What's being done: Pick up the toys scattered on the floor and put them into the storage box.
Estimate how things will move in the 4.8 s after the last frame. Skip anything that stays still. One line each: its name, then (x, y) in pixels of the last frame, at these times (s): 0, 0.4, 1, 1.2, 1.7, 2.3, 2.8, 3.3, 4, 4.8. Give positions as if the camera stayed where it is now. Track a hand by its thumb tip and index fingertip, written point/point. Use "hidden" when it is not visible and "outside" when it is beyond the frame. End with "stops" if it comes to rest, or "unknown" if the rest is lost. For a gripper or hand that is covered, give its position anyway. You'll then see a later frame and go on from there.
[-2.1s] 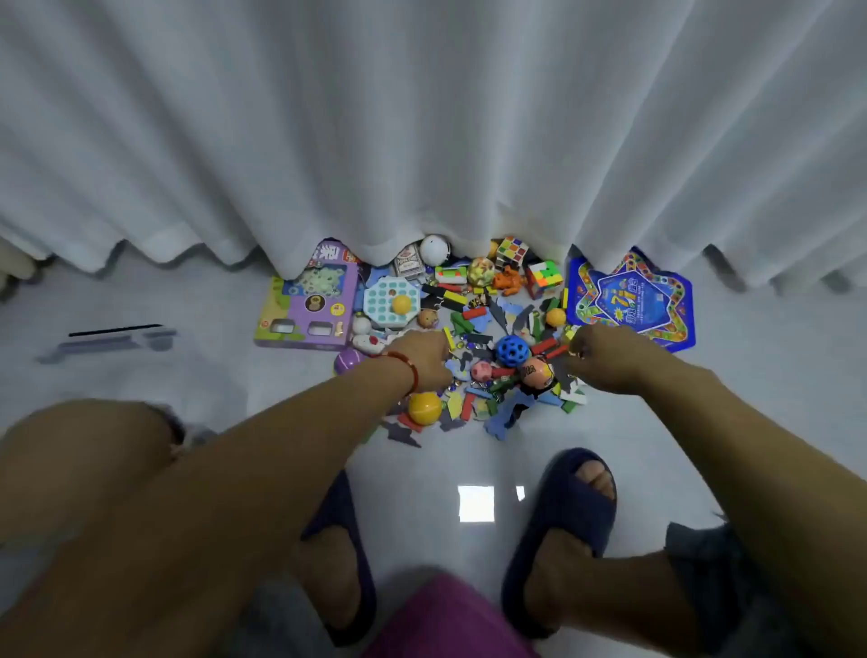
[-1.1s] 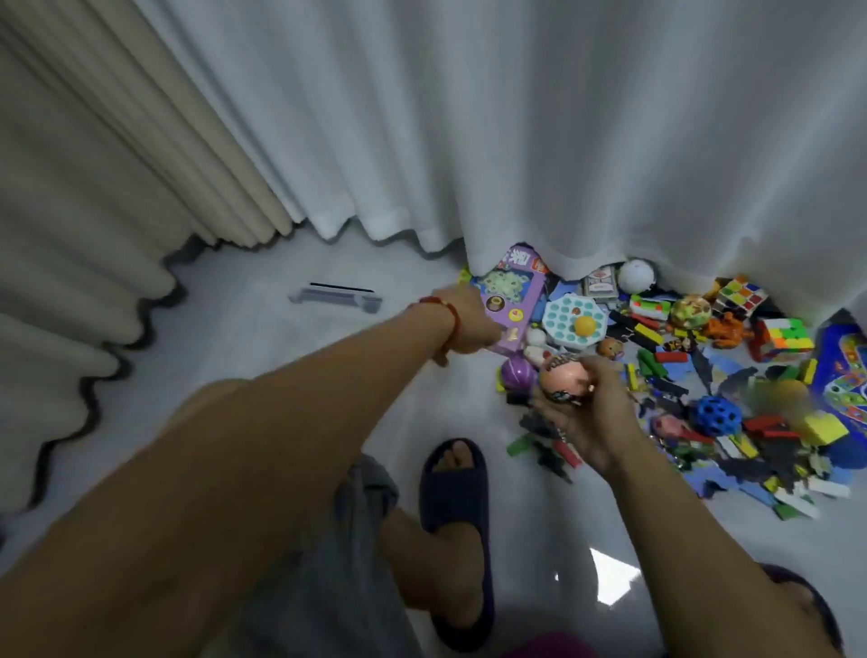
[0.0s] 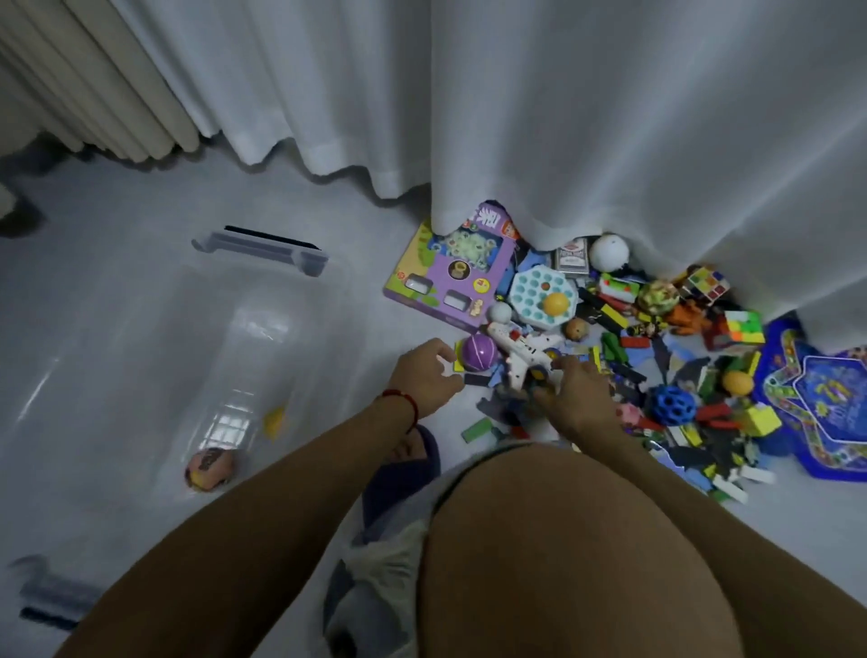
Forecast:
purple ball: (478, 353) (484, 350) (286, 352) (132, 417) (204, 599) stops
white and yellow toy airplane: (523, 350) (525, 351) (435, 291) (263, 329) hidden hidden hidden hidden hidden hidden
white and teal octagonal pop toy: (543, 296) (543, 296) (543, 296) (543, 296) (543, 296) (544, 296) (535, 299) (388, 277) (279, 442) (279, 442)
orange ping-pong ball: (555, 304) (555, 304) (555, 304) (555, 304) (555, 304) (556, 305) (567, 304) (473, 258) hidden hidden
left hand: (460, 383)/(453, 366) (487, 374)/(486, 333) (300, 353)/(279, 330) (140, 424)/(140, 413) (383, 309)/(403, 305) (540, 302)/(525, 287) (542, 289)/(516, 289) (352, 308)/(360, 303) (363, 254)/(372, 257) (647, 362)/(645, 366)
right hand: (531, 389)/(559, 367) (561, 376)/(563, 349) (476, 326)/(467, 313) (322, 306)/(318, 321) (562, 337)/(549, 347) (564, 309)/(580, 292) (563, 299)/(568, 283) (456, 238)/(450, 247) (530, 305)/(527, 319) (673, 434)/(665, 388)

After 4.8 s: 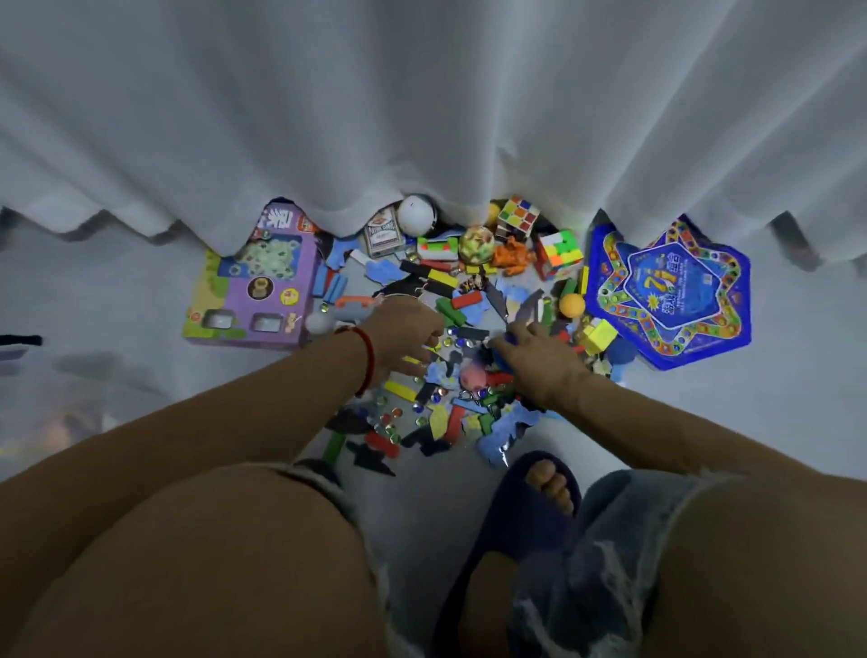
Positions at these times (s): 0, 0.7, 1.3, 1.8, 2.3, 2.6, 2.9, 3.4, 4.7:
blue ball with holes: (504, 349) (380, 327) (10, 397) hidden hidden hidden hidden hidden hidden
bright stickerless puzzle cube: (558, 252) (555, 239) (98, 299) hidden hidden hidden hidden hidden hidden
white ball with black markings: (416, 214) (416, 214) (416, 214) (416, 214) (416, 214) (416, 214) (422, 214) (409, 233) hidden
green and yellow patterned ball: (477, 244) (477, 244) (477, 244) (477, 244) (477, 244) (477, 244) (468, 245) (509, 269) hidden
left hand: (440, 328)/(439, 333) (399, 292)/(399, 301) outside outside (281, 212)/(284, 227) (403, 252)/(402, 241) (413, 242)/(428, 201) (419, 263)/(408, 211) (323, 131)/(345, 164)
right hand: (515, 381)/(498, 337) (540, 252)/(548, 244) (80, 295)/(113, 257) outside (492, 209)/(488, 198) (494, 267)/(490, 240) (457, 266)/(470, 232) (480, 276)/(514, 265) (621, 241)/(639, 256)

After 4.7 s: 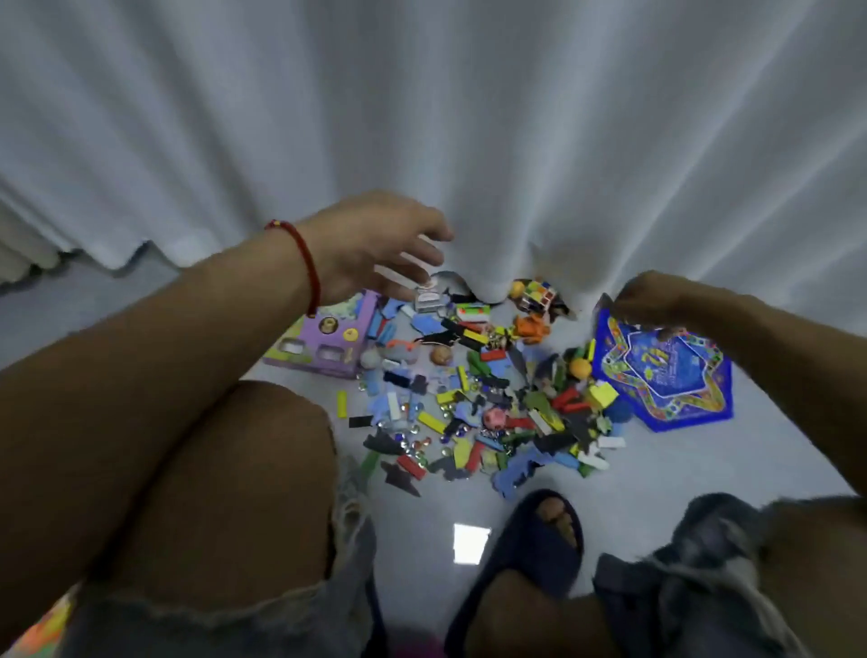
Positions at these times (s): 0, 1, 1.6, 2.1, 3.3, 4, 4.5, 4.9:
yellow cube: (601, 395) (506, 313) (434, 308) (236, 308) hidden hidden hidden hidden
black-edged Rubik's cube: (538, 294) (538, 294) (536, 289) (365, 278) hidden (166, 445) stops
small pink ball: (496, 418) (496, 418) (496, 418) (496, 418) (496, 418) (452, 422) (445, 416) (461, 379)
orange ping-pong ball: (580, 368) (580, 368) (580, 368) (580, 368) (580, 368) (580, 368) (565, 349) (485, 355)
left hand: (447, 225)/(449, 242) (535, 288)/(525, 297) (458, 274)/(450, 287) (215, 271)/(220, 284) (443, 450)/(438, 450) (477, 399)/(481, 399) (472, 383)/(478, 391) (477, 340)/(480, 358)
right hand: (617, 312)/(630, 325) (526, 297)/(512, 303) (530, 295)/(540, 266) (336, 262)/(336, 258) (539, 448)/(544, 438) (502, 375)/(496, 389) (554, 343)/(559, 342) (512, 320)/(516, 322)

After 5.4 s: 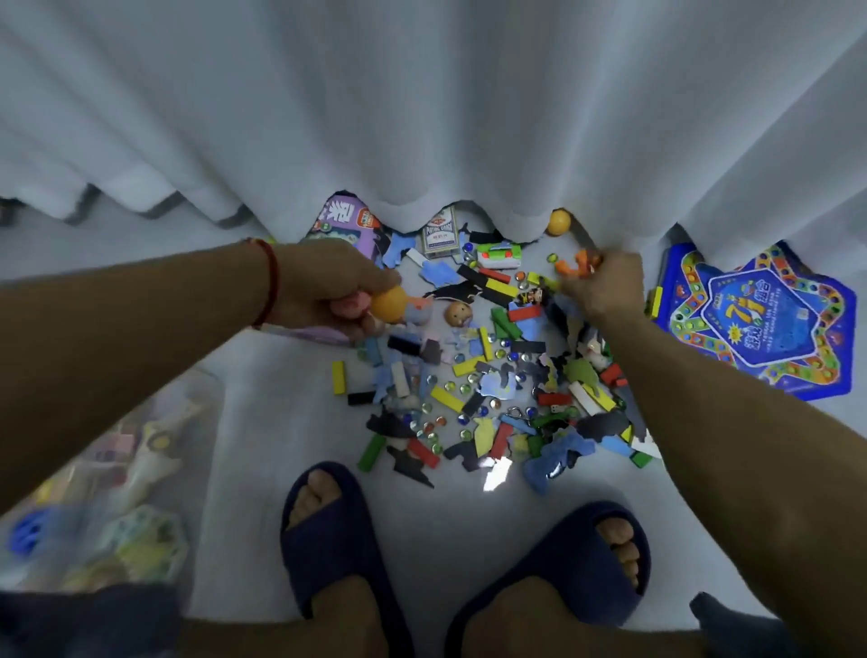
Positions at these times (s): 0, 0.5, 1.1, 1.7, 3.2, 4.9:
small pink ball: (351, 304) outside hidden hidden hidden hidden
orange ping-pong ball: (389, 303) outside hidden hidden hidden hidden
orange toy animal: (578, 266) (79, 396) hidden hidden hidden (97, 408)
orange ping-pong ball: (558, 221) (558, 221) (558, 221) (558, 221) (590, 230) (138, 327)
playing card box: (440, 231) (440, 231) (440, 231) (440, 231) (440, 231) (230, 282)
left hand: (397, 285)/(392, 309) outside (11, 264)/(88, 280) (429, 295)/(436, 264) (553, 239)/(545, 224) outside
right hand: (559, 271)/(576, 273) outside (381, 377)/(396, 391) (552, 319)/(542, 284) (584, 218)/(581, 225) outside

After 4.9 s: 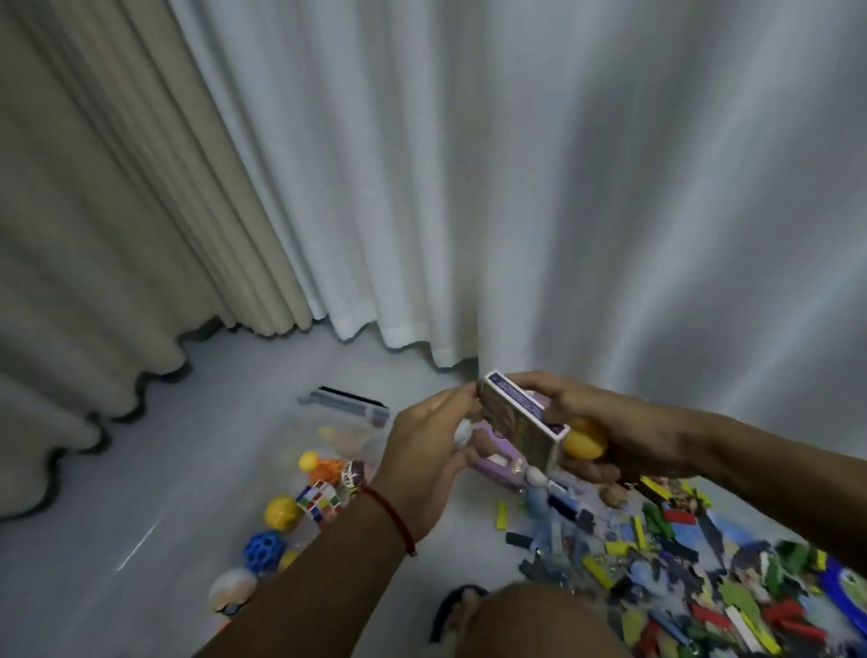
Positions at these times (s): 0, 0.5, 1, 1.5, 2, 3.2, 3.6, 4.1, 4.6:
orange ping-pong ball: (584, 440) (277, 510) hidden hidden hidden hidden hidden hidden hidden
playing card box: (522, 421) (287, 486) (302, 474) (313, 465) stops
small white ball: (462, 433) (244, 519) (301, 513) (353, 507) (353, 507) (353, 507) (353, 507) hidden hidden
small white ball: (536, 476) (536, 476) (536, 476) (536, 476) hidden hidden (256, 561) (338, 556) (338, 556)
grey and orange toy bus: (574, 479) (574, 479) (574, 479) (574, 479) (574, 479) (555, 472) (266, 540) (270, 573) (270, 573)
small brown face ball: (614, 495) (614, 495) (614, 495) (614, 495) hidden (634, 509) (364, 476) hidden hidden
left hand: (479, 398)/(501, 398) (178, 528)/(187, 529) (325, 451)/(347, 449) (533, 517)/(536, 510) (547, 481)/(556, 466) (582, 453)/(564, 450) (254, 516)/(266, 522) (537, 474)/(543, 460) (595, 463)/(591, 446)
right hand: (536, 421)/(492, 392) (209, 536)/(243, 510) (426, 419)/(426, 429) (688, 563)/(689, 554) (607, 523)/(608, 476) (634, 499)/(639, 510) (367, 478)/(375, 481) (720, 445)/(718, 450) (644, 466)/(656, 437)

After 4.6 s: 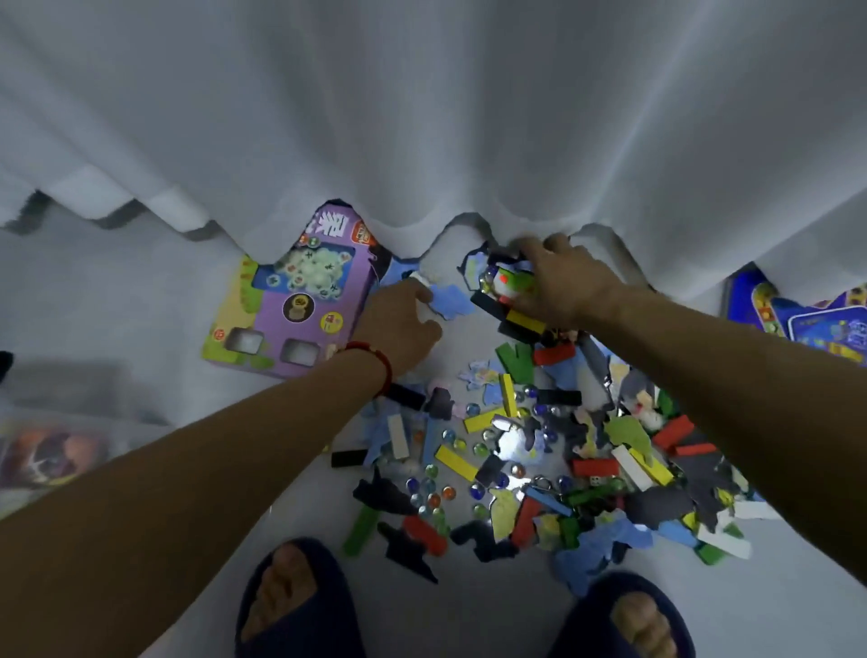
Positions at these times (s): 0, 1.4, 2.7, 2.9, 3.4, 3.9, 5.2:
green and white toy vehicle: (512, 282) (508, 337) (273, 451) outside hidden hidden hidden
blue puzzle piece: (448, 300) (457, 380) (259, 509) outside hidden hidden hidden
handful of puzzle pieces: hidden hidden (589, 257) (468, 184) outside stops
left hand: (432, 321)/(427, 295) (461, 345)/(485, 343) (238, 426)/(279, 385) outside unknown
right hand: (505, 300)/(520, 251) (480, 346)/(498, 326) (559, 302)/(576, 268) (298, 244)/(320, 192) unknown

